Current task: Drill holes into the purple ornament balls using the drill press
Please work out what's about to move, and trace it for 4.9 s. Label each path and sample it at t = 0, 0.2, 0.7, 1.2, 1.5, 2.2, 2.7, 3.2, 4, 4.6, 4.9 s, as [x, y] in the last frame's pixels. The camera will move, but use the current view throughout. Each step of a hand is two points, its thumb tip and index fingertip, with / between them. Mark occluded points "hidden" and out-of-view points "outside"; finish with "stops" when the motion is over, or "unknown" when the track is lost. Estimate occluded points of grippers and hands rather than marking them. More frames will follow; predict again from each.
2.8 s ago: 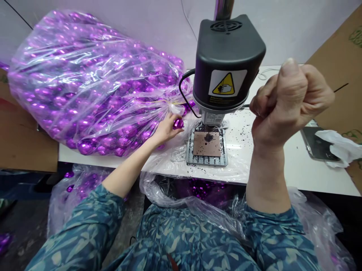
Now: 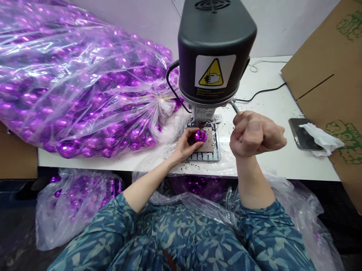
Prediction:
drill press feed lever: [236, 108] [235, 108] [238, 95] [236, 97] [237, 97] [238, 99] [238, 99] [237, 100] [235, 107] [237, 99] [237, 95]
purple ornament ball: [201, 136] [200, 136] [199, 163] hidden hidden hidden hidden hidden hidden hidden hidden
purple ornament ball: hidden hidden hidden hidden [167, 119] [190, 127] [197, 133] [201, 136] [201, 137] [198, 137] [195, 184]
left hand: [204, 142]/[199, 131] [204, 142]/[199, 131] [204, 169]/[202, 156] [160, 128]/[165, 127] [170, 123]/[171, 118] [191, 128]/[186, 121] [200, 136]/[193, 127] [204, 145]/[199, 130] [204, 144]/[199, 131] [203, 145]/[196, 134] [200, 193]/[200, 174]
right hand: [248, 120]/[252, 137] [244, 125]/[248, 140] [291, 8]/[270, 76] [284, 28]/[264, 88] [283, 38]/[262, 90] [288, 42]/[265, 91] [305, 41]/[269, 93] [288, 55]/[268, 105] [252, 118]/[254, 136] [279, 49]/[260, 101] [285, 25]/[265, 87]

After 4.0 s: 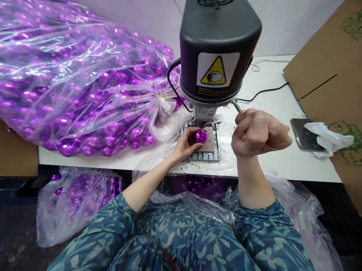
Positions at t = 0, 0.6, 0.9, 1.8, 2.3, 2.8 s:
drill press feed lever: [237, 107] [240, 99] [240, 95] [240, 93] [241, 95] [241, 97]
purple ornament ball: [201, 136] [199, 137] [195, 184] hidden hidden hidden
left hand: [205, 144]/[199, 130] [203, 145]/[197, 134] [200, 193]/[200, 174] [173, 108]/[175, 97] [182, 108]/[176, 101] [176, 118]/[173, 107]
right hand: [254, 118]/[256, 136] [284, 47]/[263, 101] [292, 21]/[268, 86] [295, 31]/[267, 95] [291, 41]/[266, 99] [287, 52]/[264, 105]

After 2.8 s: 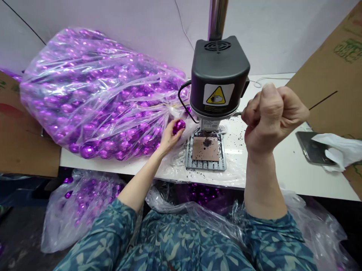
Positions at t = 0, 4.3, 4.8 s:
right hand: [268, 85]/[259, 120] [267, 92]/[269, 121] [277, 88]/[271, 120]

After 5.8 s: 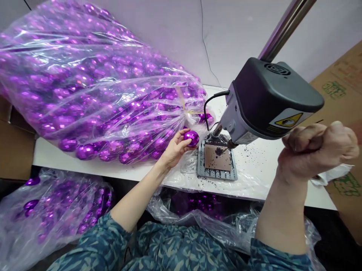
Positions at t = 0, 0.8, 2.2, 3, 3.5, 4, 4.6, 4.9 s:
purple ornament ball: [191, 139] [213, 147] [220, 156] [220, 155] [216, 205] hidden hidden hidden
purple ornament ball: [184, 132] [184, 132] [184, 132] [184, 132] [184, 132] [188, 131] [211, 152] [215, 153]
left hand: [191, 139]/[191, 130] [215, 150]/[208, 142] [223, 162]/[219, 150] [222, 161]/[219, 150] [219, 189]/[217, 177] [189, 137]/[191, 128] [214, 153]/[208, 144] [218, 157]/[213, 146]
right hand: [333, 124]/[317, 153] [333, 128]/[312, 150] [320, 144]/[304, 163] [311, 143]/[297, 161] [331, 108]/[325, 139] [332, 115]/[319, 143] [339, 119]/[312, 144] [341, 118]/[315, 145]

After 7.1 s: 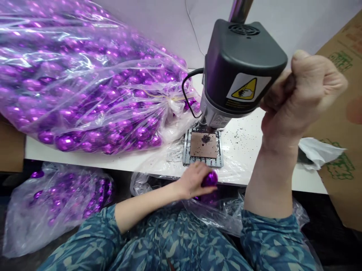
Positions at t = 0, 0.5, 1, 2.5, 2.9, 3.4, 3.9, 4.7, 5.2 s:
purple ornament ball: hidden hidden hidden [201, 137] [205, 139] [204, 142] [206, 142] [203, 142] [199, 201]
left hand: [216, 184]/[212, 173] [176, 125]/[181, 122] unknown
right hand: [294, 51]/[293, 94] [302, 49]/[296, 98] [303, 52]/[296, 98] [300, 66]/[292, 106] [302, 68]/[295, 107] [307, 73]/[284, 115] [284, 117]/[274, 143] [294, 79]/[285, 119] [306, 59]/[295, 108]

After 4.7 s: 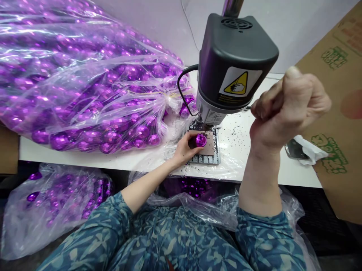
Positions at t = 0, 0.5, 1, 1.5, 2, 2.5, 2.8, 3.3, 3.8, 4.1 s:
drill press feed lever: [248, 108] [249, 106] [251, 104] [249, 107] [249, 110] [248, 109] [246, 113] [245, 117] [244, 118] [250, 107]
purple ornament ball: [200, 140] [197, 198] hidden hidden hidden hidden hidden hidden hidden hidden
purple ornament ball: [184, 111] [184, 111] [186, 108] [189, 131] [200, 136] [203, 139] [203, 140] [203, 139] [203, 139] [199, 150]
left hand: [206, 149]/[199, 136] [189, 142]/[191, 139] [191, 115]/[191, 104] [188, 127]/[190, 123] [202, 141]/[200, 129] [203, 147]/[202, 133] [204, 147]/[202, 133] [204, 147]/[202, 133] [204, 147]/[202, 133] [205, 157]/[200, 145]
right hand: [285, 73]/[278, 114] [296, 52]/[287, 102] [303, 55]/[281, 105] [300, 65]/[273, 108] [295, 66]/[284, 107] [296, 79]/[277, 117] [282, 106]/[270, 135] [263, 128]/[261, 142] [256, 129]/[254, 146] [296, 51]/[286, 99]

